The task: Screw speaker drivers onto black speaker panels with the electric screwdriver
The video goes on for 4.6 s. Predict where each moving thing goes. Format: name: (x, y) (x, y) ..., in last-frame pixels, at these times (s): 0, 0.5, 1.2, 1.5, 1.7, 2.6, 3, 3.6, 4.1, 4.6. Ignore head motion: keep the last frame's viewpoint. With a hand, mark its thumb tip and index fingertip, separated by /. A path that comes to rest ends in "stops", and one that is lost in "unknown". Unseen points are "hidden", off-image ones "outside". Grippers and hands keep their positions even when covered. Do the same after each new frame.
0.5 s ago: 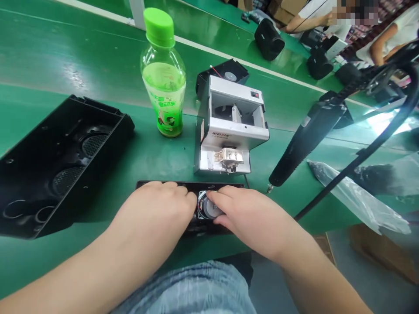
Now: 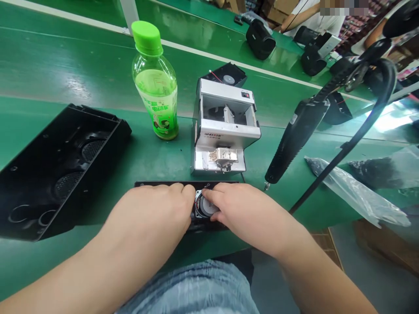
black electric screwdriver: (296, 140) (296, 140) (296, 140) (296, 140) (296, 140) (296, 140) (296, 140) (296, 140) (296, 140) (400, 135)
round speaker driver with red wire: outside outside (88, 217) (138, 216) (172, 215) (179, 205) (178, 204) (178, 204) (177, 205) hidden
left hand: (182, 207)/(179, 216) (169, 217)/(183, 169) unknown
right hand: (216, 211)/(208, 204) (211, 212)/(201, 204) (180, 208)/(186, 218) (203, 198)/(206, 203) (210, 200)/(210, 205) (211, 197)/(209, 203) (213, 197)/(209, 203) (223, 207)/(218, 202) (301, 162)/(301, 136) outside/(350, 118)

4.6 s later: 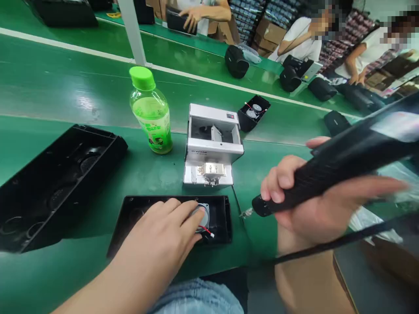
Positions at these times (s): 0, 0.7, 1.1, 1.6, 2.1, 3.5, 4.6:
black electric screwdriver: (340, 160) (273, 115) (273, 114) (302, 178) hidden (366, 162) (351, 175)
left hand: (194, 228)/(201, 214) (195, 227)/(201, 216) (197, 226)/(201, 214) (194, 227)/(201, 208) (201, 218)/(203, 209) (189, 139)/(191, 128) (230, 243)/(215, 253)
right hand: (386, 155)/(308, 143) (335, 98)/(240, 99) (343, 82)/(245, 99) unknown

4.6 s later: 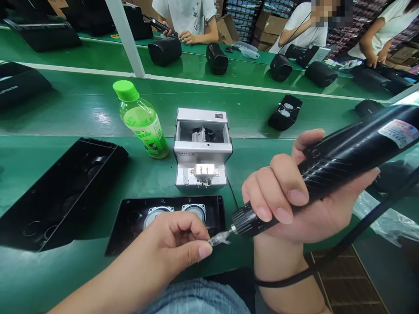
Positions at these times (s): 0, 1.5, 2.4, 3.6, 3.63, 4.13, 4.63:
black electric screwdriver: (331, 170) (311, 160) (288, 159) (342, 184) (345, 184) (312, 162) (193, 131)
left hand: (215, 245)/(202, 254) (208, 243)/(205, 263) (177, 181)/(180, 188) (232, 264)/(238, 273) (231, 266)/(238, 275) (195, 245)/(187, 202) (191, 227)/(196, 218)
right hand: (417, 175)/(339, 138) (371, 150)/(289, 131) (348, 139)/(270, 134) outside/(324, 141) unknown

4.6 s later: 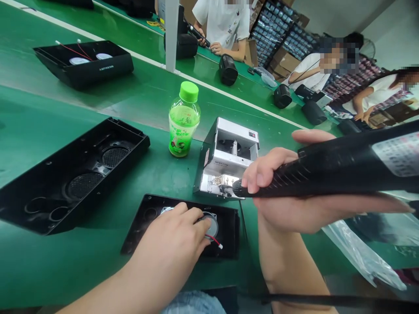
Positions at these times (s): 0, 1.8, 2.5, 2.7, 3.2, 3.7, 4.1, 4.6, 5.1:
black electric screwdriver: (334, 167) (337, 175) (338, 162) (342, 170) (331, 195) (323, 215) (339, 220) (338, 227) (337, 237)
black speaker panel: (183, 227) (184, 224) (197, 237) (197, 237) (182, 226) stops
round speaker driver with red wire: (169, 214) (182, 225) (182, 225) (182, 225) (182, 225) (182, 225) (182, 225) (182, 225) hidden
left hand: (203, 233)/(208, 225) (210, 228)/(220, 234) (215, 154)/(218, 151) (222, 152)/(230, 128) (199, 238)/(208, 219) (209, 229)/(210, 218) (212, 219)/(213, 229) (218, 223)/(222, 231) (207, 230)/(212, 213)

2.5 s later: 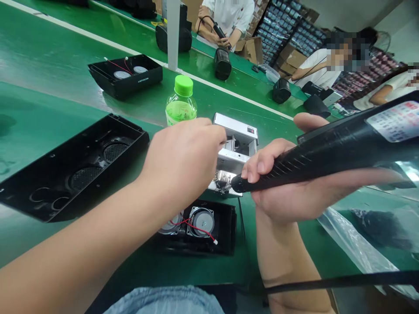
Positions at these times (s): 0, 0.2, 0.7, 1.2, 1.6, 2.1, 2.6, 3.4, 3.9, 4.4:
black electric screwdriver: (327, 150) (332, 159) (322, 186) (314, 209) (332, 214) (330, 222) (327, 230) (299, 206) (297, 204) hidden
black speaker panel: (187, 229) (187, 229) (178, 221) (177, 219) (177, 220) (177, 220) (177, 220) (176, 222) (175, 219) (179, 218)
left hand: (210, 148)/(214, 146) (216, 146)/(226, 122) (196, 233)/(205, 215) (205, 225)/(207, 214) (209, 215)/(209, 224) (214, 219)/(218, 226) (203, 226)/(209, 209) (198, 231)/(200, 223) (199, 229)/(201, 219) (202, 228)/(203, 218)

